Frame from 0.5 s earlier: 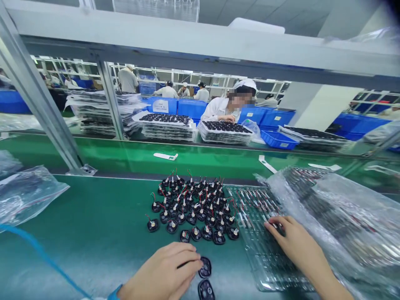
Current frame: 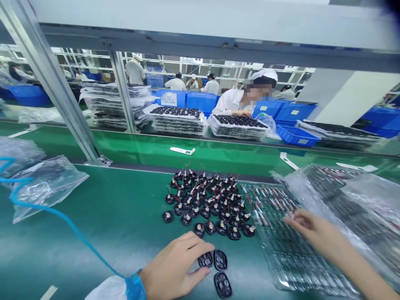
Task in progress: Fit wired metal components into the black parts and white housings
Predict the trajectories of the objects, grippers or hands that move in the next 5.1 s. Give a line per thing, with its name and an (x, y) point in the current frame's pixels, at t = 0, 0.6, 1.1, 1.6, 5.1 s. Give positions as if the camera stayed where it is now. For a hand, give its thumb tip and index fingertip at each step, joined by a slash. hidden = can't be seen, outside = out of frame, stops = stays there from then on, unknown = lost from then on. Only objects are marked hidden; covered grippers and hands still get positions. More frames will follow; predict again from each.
black oval plastic part: (206, 259) (208, 264) (203, 264) (204, 250) (204, 243)
wired metal component: (291, 217) (219, 263) (212, 254) (206, 246) (206, 239)
left hand: (207, 272)/(216, 252) (210, 282)/(220, 246) (210, 282)/(219, 242) (202, 263)/(211, 238) unknown
right hand: (283, 218)/(291, 227) (218, 262)/(215, 266) (224, 268)/(207, 270) (280, 227)/(283, 225) (218, 261)/(225, 268)

